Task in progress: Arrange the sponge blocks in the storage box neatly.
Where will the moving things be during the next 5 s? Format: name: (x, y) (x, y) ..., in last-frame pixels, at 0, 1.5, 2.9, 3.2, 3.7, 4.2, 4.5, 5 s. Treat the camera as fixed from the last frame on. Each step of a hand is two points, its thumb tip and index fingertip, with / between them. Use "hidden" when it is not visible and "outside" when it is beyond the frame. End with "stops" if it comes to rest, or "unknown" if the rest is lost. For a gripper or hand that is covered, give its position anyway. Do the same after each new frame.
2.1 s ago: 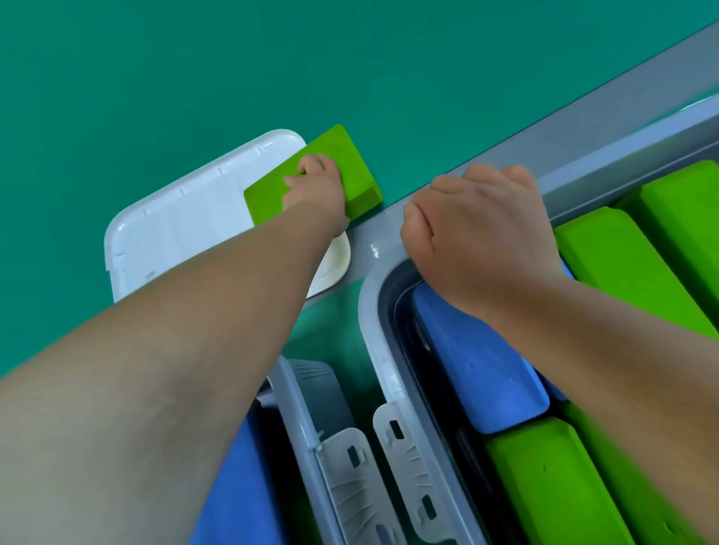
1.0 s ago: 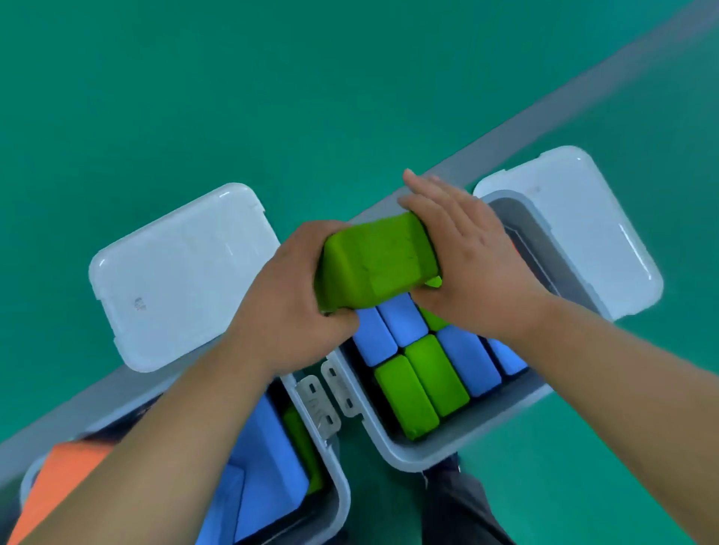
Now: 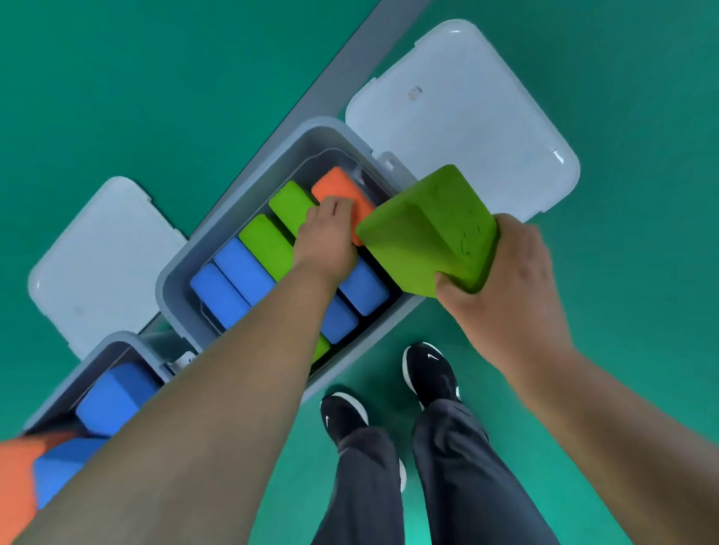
green sponge block: (430, 231) (375, 264) (374, 251) (365, 262) stops
blue sponge block: (65, 466) (65, 466) (65, 466) (65, 466) (65, 466) (96, 488) (98, 487) (111, 477)
left hand: (340, 247)/(348, 209) (329, 250)/(320, 219) (334, 302)/(340, 265) (295, 374)/(299, 343) (117, 497)/(129, 475) (101, 537)/(50, 525) (104, 540)/(57, 524) (105, 541)/(59, 525)
right hand: (445, 276)/(485, 235) (400, 288)/(412, 245) (403, 287)/(384, 236) (333, 328)/(337, 303) (125, 473)/(132, 463) (61, 494)/(89, 446) (62, 493)/(94, 456) (40, 497)/(75, 446)

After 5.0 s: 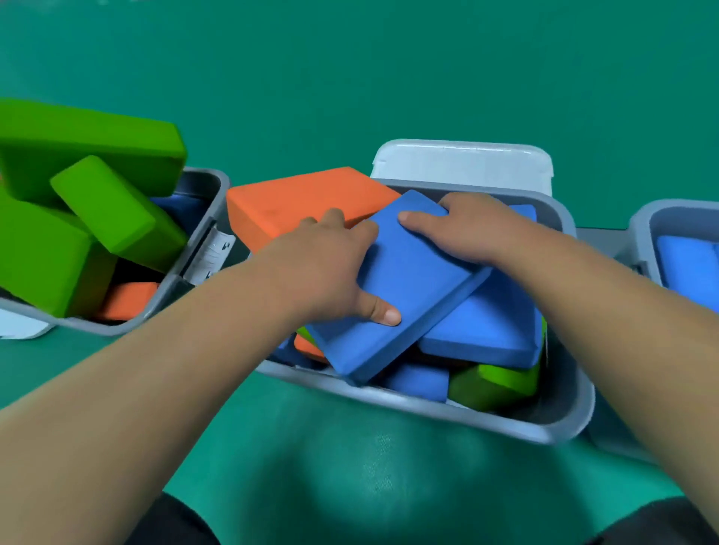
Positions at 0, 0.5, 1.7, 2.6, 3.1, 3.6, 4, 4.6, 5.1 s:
blue sponge block: (399, 283) (410, 295) (716, 231) (690, 257) stops
orange sponge block: (303, 202) (303, 202) (303, 202) (315, 210) (320, 209) (370, 168) (472, 155) outside outside
left hand: (396, 323)/(365, 254) (405, 332)/(389, 218) (573, 241)/(594, 204) (375, 222)/(372, 186) (321, 264)/(327, 187) (364, 244)/(373, 144) (434, 239)/(458, 140) (526, 263)/(545, 173) (513, 284)/(512, 226)
right hand: (401, 213)/(430, 223) (419, 216)/(429, 208) outside (484, 175)/(477, 180) (411, 193)/(416, 186) (449, 118)/(459, 159) (572, 122)/(557, 163) outside outside

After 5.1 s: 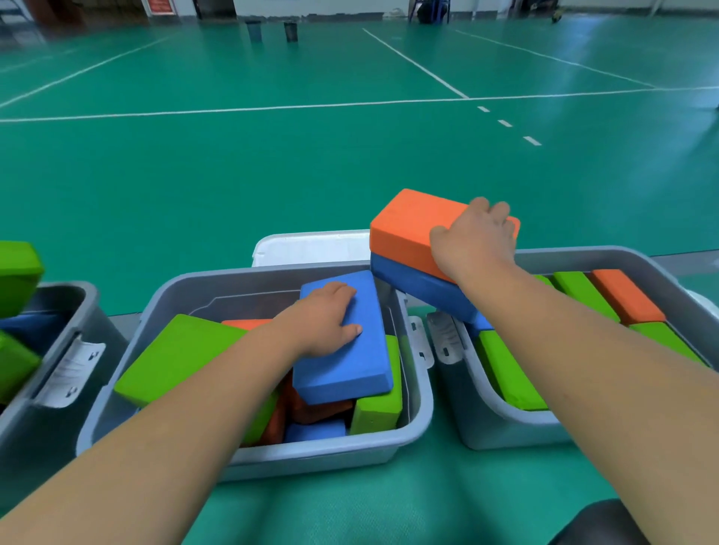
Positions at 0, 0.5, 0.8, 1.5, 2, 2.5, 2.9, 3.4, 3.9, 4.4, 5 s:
orange sponge block: (438, 234) (417, 255) stops
green sponge block: (191, 365) (219, 384) (206, 381) (182, 383) (255, 271) (407, 178) (451, 202) stops
orange sponge block: (247, 328) (247, 328) (247, 328) (247, 328) (247, 328) (247, 328) (247, 328) (247, 328) (247, 328) (239, 381) (255, 378)
left hand: (360, 326)/(352, 285) (256, 360)/(238, 295) (200, 389)/(166, 330) (172, 381)/(149, 370) (201, 252)/(215, 277) (338, 188)/(348, 198) (392, 186)/(396, 194) (350, 214)/(351, 227) (194, 329)/(182, 344) (231, 386)/(201, 377) (278, 379)/(208, 348)
right hand: (444, 230)/(475, 217) (318, 256)/(325, 249) (267, 328)/(286, 317) (233, 367)/(266, 336) (288, 224)/(320, 222) (467, 186)/(482, 189) (492, 202)/(505, 226) (404, 199)/(437, 163) (276, 280)/(289, 272) (277, 339)/(282, 330) (291, 346)/(296, 340)

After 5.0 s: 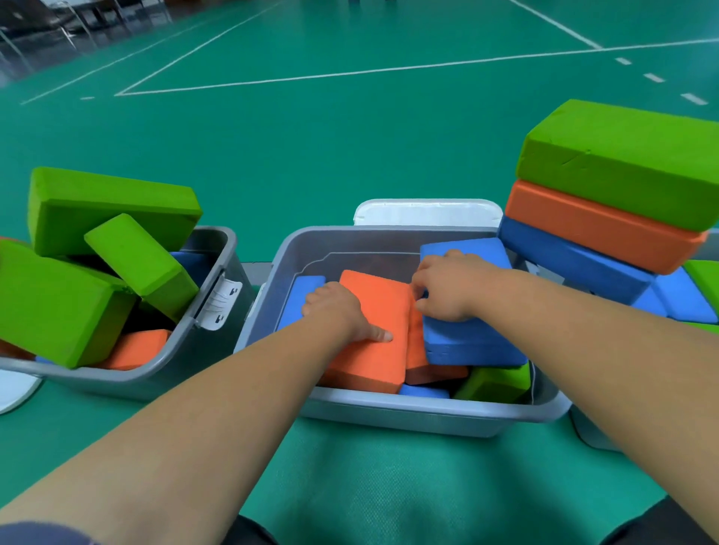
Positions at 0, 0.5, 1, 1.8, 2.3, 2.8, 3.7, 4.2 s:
orange sponge block: (371, 331) (372, 316) (377, 189) (516, 122) (647, 76) (629, 117) (593, 99) (593, 99)
blue sponge block: (299, 303) (299, 303) (299, 303) (299, 303) (299, 303) (300, 313) (302, 324) (283, 328)
orange sponge block: hidden (373, 335) (373, 335) (373, 335) (373, 335) (373, 335) (373, 335) (342, 336)
left hand: (397, 336)/(329, 297) (391, 292)/(335, 273) (360, 171)/(350, 170) (500, 92)/(497, 118) (697, 14)/(647, 97) (625, 68)/(587, 153) (302, 303)/(294, 304) (295, 358)/(298, 319)
right hand: (417, 304)/(419, 299) (419, 300)/(423, 298) (413, 170)/(451, 175) (633, 63)/(649, 64) outside outside (403, 219)/(402, 225) (363, 282)/(375, 289)

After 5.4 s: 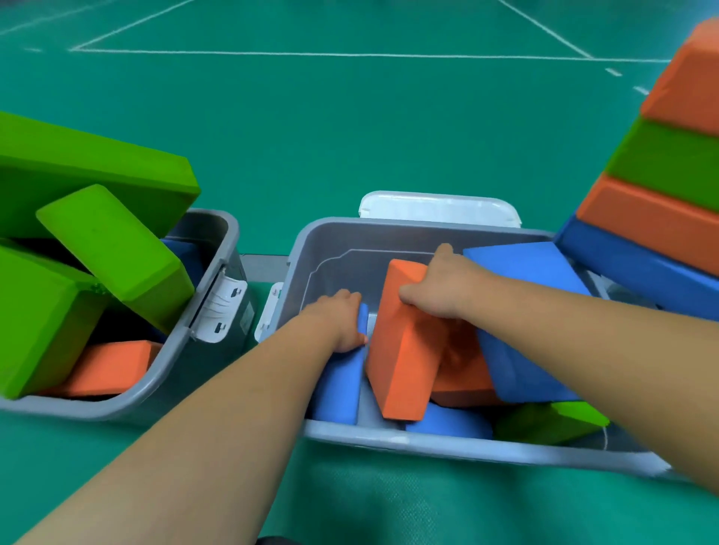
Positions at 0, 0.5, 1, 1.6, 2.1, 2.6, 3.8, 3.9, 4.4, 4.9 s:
blue sponge block: (343, 369) (358, 340) (357, 369) (343, 372) (333, 373) (335, 375) (344, 369) (342, 369) (340, 382) (373, 415)
orange sponge block: (407, 339) (448, 323) (424, 236) (362, 247) (341, 268) (342, 266) (347, 280) stops
left hand: (366, 337)/(352, 302) (363, 313)/(332, 277) (360, 398)/(336, 310) (335, 385)/(335, 325) (327, 385)/(304, 295) (328, 378)/(317, 255) (318, 379)/(336, 283) (317, 377)/(333, 283) (310, 385)/(322, 284) (379, 349)/(364, 338)
right hand: (405, 288)/(445, 262) (430, 266)/(466, 248) (408, 210)/(447, 182) (331, 241)/(383, 202) (337, 293)/(356, 243) (354, 301)/(349, 228) (377, 298)/(349, 268) (379, 300)/(346, 269) (381, 298)/(364, 287) (488, 290)/(511, 259)

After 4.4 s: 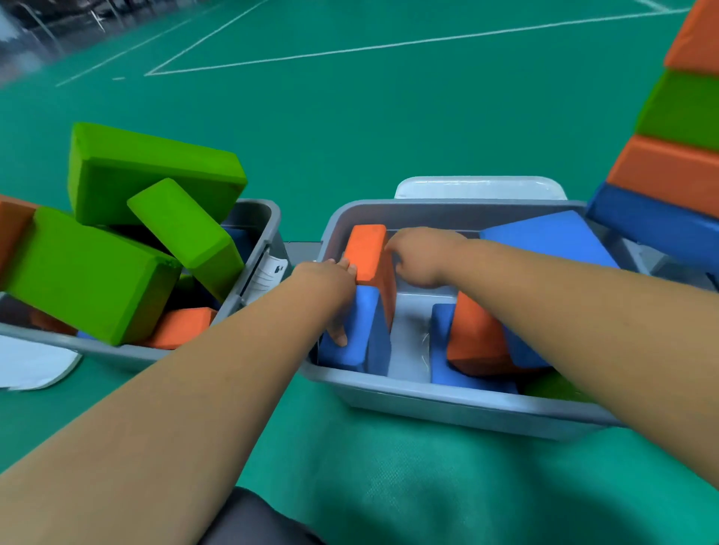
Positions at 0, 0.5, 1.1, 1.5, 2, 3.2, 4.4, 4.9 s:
blue sponge block: (356, 330) (368, 344) (351, 354) stops
blue sponge block: (548, 270) (577, 293) (574, 317) (563, 312) (460, 305) (410, 332) (407, 334) (405, 332)
orange sponge block: (481, 335) (481, 335) (481, 335) (481, 335) (481, 335) (501, 315) (470, 218) (421, 252)
left hand: (340, 345)/(352, 260) (400, 314)/(388, 306) (488, 339)/(471, 332) (514, 308)/(501, 325) (415, 293)/(394, 285) (415, 349)/(402, 291) (407, 356)/(403, 286) (405, 356)/(379, 283)
right hand: (403, 269)/(389, 261) (506, 258)/(536, 230) (501, 260)/(535, 221) (514, 226)/(545, 223) (456, 250)/(471, 259) (516, 266)/(536, 256) (474, 187)/(501, 149) (415, 204)/(441, 235)

